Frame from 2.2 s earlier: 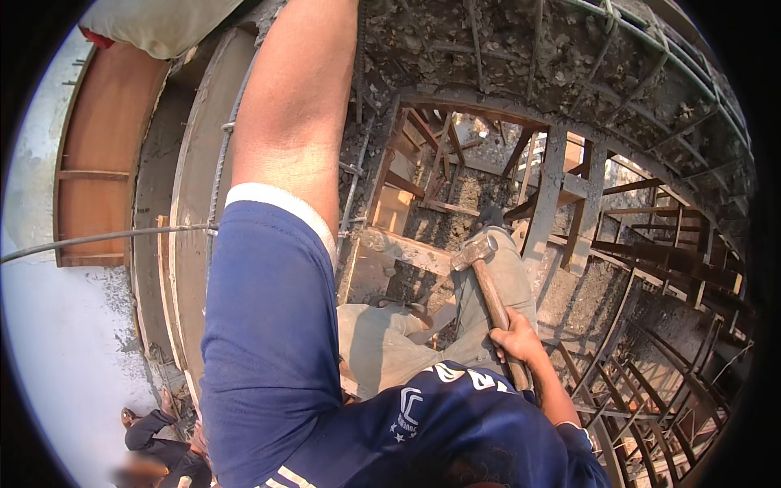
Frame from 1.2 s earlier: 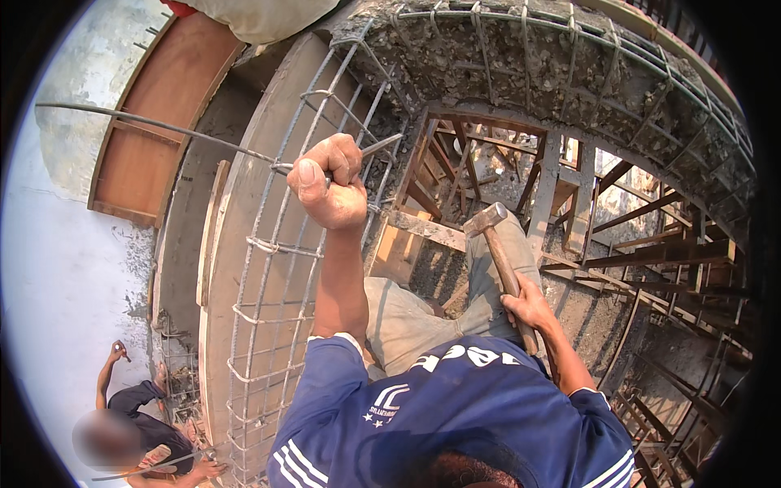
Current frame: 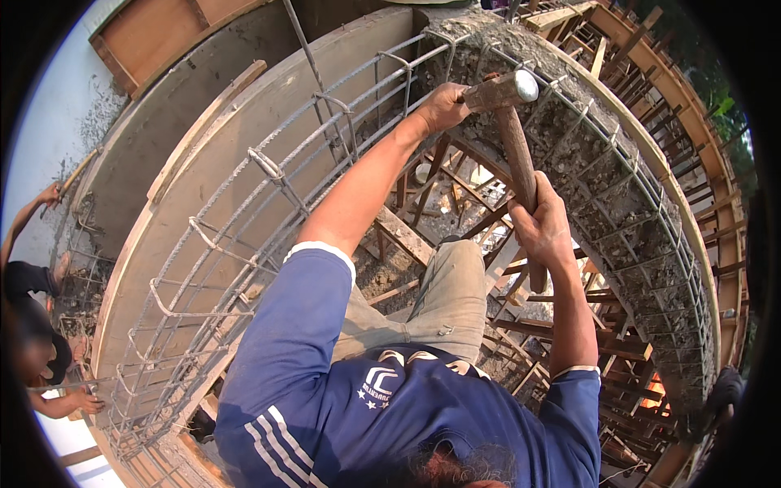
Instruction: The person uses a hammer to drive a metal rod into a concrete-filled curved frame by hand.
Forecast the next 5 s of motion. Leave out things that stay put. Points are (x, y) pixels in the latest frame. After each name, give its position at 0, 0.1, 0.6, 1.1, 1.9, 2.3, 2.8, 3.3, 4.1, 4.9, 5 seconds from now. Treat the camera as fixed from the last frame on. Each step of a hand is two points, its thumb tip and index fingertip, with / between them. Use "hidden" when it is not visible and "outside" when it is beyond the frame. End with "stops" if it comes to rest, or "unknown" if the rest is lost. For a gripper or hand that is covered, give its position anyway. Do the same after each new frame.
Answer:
wooden-handled hammer: (516, 146) (543, 139) (532, 86) (630, 115) (435, 285) (442, 283) (440, 280) (444, 280) (436, 278) (402, 281) (400, 284)
pointed metal rod: (460, 99) (459, 88) (458, 70) (450, 91) (459, 105) (464, 115) (499, 92) (527, 77) (398, 218) (403, 205) (401, 207)
left hand: (481, 105)/(487, 103) (476, 95)/(473, 100) (474, 77)/(468, 80) (471, 93)/(456, 109) (488, 32)/(471, 59) (454, 98)/(433, 123) (510, 3)/(498, 22) (546, 82)/(520, 90) (401, 275)/(393, 279) (410, 266)/(407, 273) (408, 268)/(405, 273)
right hand: (519, 205)/(523, 188) (532, 206)/(532, 186) (515, 142)/(524, 140) (564, 142)/(573, 116) (438, 313)/(439, 310) (442, 307)/(443, 305) (441, 306)/(439, 306) (441, 300)/(441, 302) (434, 303)/(438, 299) (419, 315)/(425, 301) (418, 315)/(424, 301)

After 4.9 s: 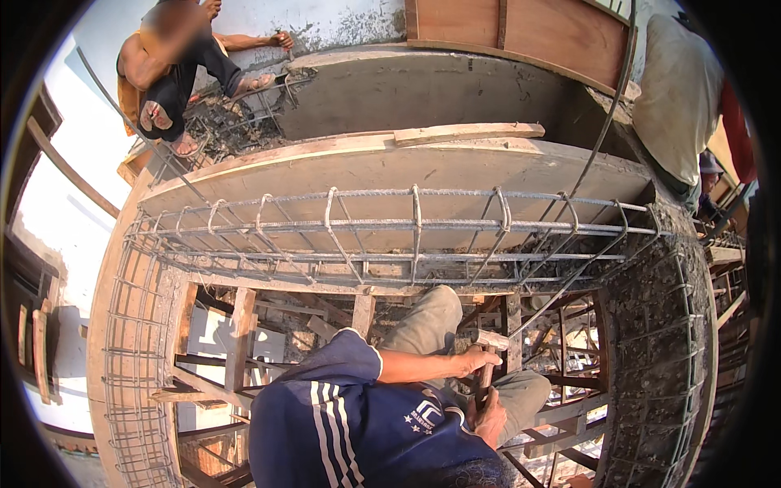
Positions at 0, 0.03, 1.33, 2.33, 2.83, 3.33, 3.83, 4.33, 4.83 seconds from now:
wooden-handled hammer: (487, 366) (484, 367) (488, 250) (510, 230) (505, 228) (507, 229) (503, 229) stops
pointed metal rod: (537, 316) (535, 316) (515, 376) (499, 325) (495, 327) (499, 333) (502, 332) (506, 318) (516, 311)
left hand: (502, 361)/(494, 364) (499, 361)/(493, 362) (507, 257)/(515, 236) (524, 238)/(530, 220) (518, 238)/(522, 217) stops
right hand: (475, 400)/(487, 394) (475, 399)/(487, 393) (502, 389)/(505, 383) (502, 324)/(510, 318) (495, 326)/(503, 324) (498, 332)/(505, 330) (501, 331)/(506, 328) (504, 317)/(508, 315) (519, 313)/(522, 311)

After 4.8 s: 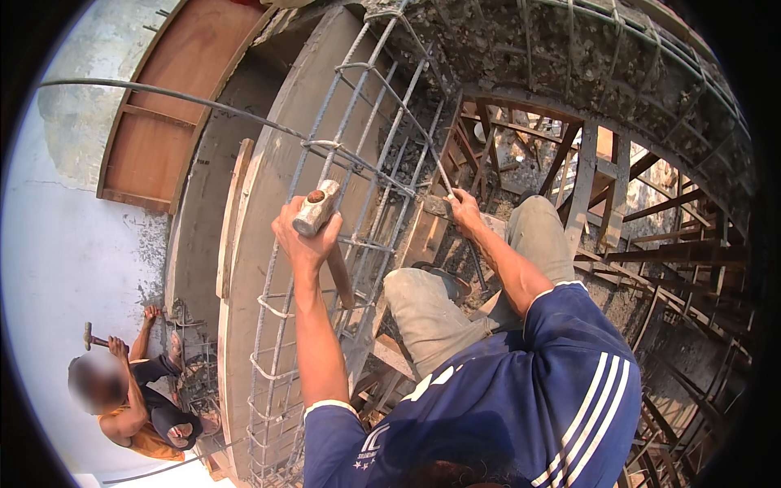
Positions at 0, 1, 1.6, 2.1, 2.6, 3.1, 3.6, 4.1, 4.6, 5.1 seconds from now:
wooden-handled hammer: (322, 226) (326, 222) (327, 223) (329, 219) (333, 215) (332, 217) (333, 213) (334, 213) (331, 220) (328, 221)
pointed metal rod: (453, 196) (471, 203) (464, 195) (485, 217) (485, 232) (483, 233) (482, 217) (460, 213) (483, 229) (506, 212)
right hand: (455, 195)/(455, 189) (467, 200)/(468, 190) (460, 200)/(463, 189) (492, 212)/(487, 206) (499, 226)/(493, 214) (502, 233)/(499, 223) (496, 215)/(491, 203) (467, 209)/(463, 198) (491, 223)/(487, 216) (495, 197)/(492, 192)

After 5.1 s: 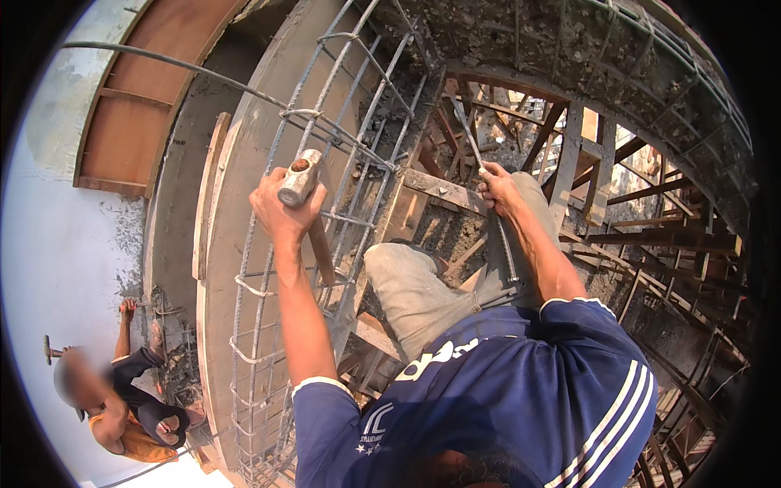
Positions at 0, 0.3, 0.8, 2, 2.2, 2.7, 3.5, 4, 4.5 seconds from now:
pointed metal rod: (488, 183) (470, 211) (451, 201) (441, 205) (441, 205) (441, 205) (445, 187) (437, 183) (462, 193)
right hand: (476, 171)/(472, 167) (457, 205)/(453, 200) (445, 204)/(440, 197) (402, 152)/(404, 139) (371, 139)/(365, 127) (379, 126)/(385, 111) (447, 180)/(442, 174) (433, 179)/(428, 174) (466, 197)/(461, 193)

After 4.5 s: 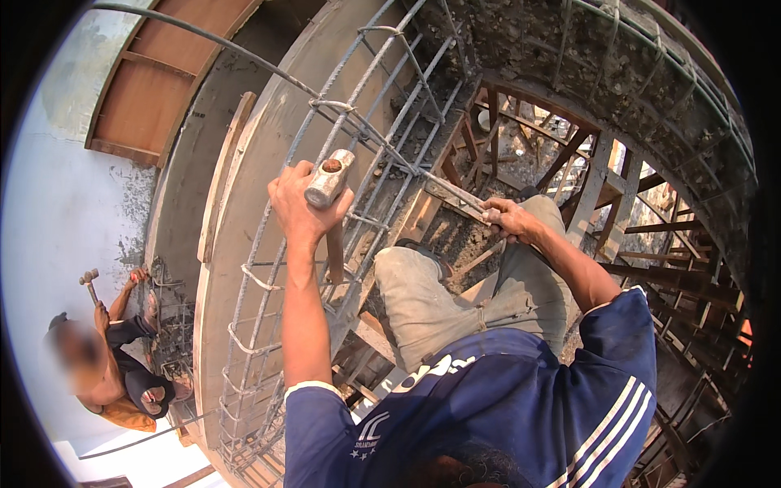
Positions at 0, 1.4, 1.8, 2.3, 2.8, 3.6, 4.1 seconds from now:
pointed metal rod: (488, 213) (506, 160) (485, 143) (522, 162) (494, 170) (511, 169) (553, 163)
right hand: (486, 213)/(481, 208) (504, 161)/(504, 160) (474, 151)/(479, 149) (529, 165)/(536, 168) (477, 169)/(486, 166) (490, 166)/(497, 164) (540, 158)/(547, 161)

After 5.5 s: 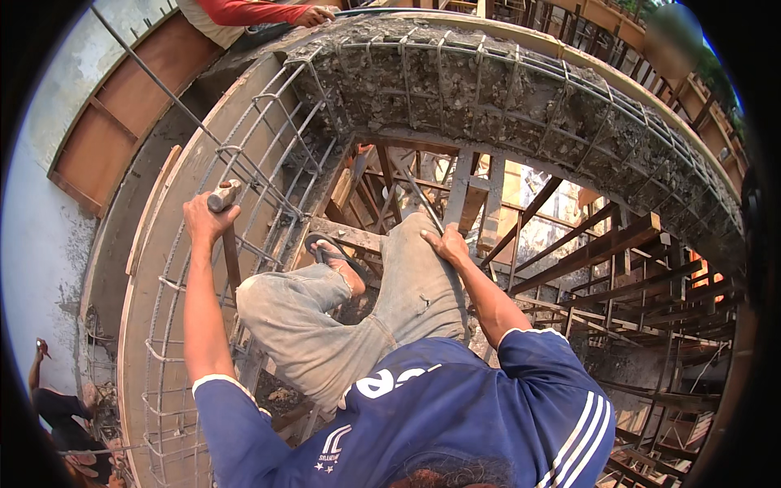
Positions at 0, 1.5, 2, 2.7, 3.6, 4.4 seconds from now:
wooden-handled hammer: (226, 215) hidden hidden (254, 239) (414, 191) (439, 260)
pointed metal rod: (439, 227) (430, 242) (430, 243) (420, 218) (391, 155) (401, 182)
left hand: (234, 208)/(218, 206) (227, 211)/(219, 192) (226, 216)/(217, 195) (275, 233)/(268, 215) (433, 199)/(430, 180) (385, 150)/(395, 145)
right hand: (421, 234)/(445, 235) (418, 234)/(427, 235) (418, 233)/(428, 234) (422, 226)/(425, 222) (400, 245)/(422, 201) (443, 269)/(438, 247)

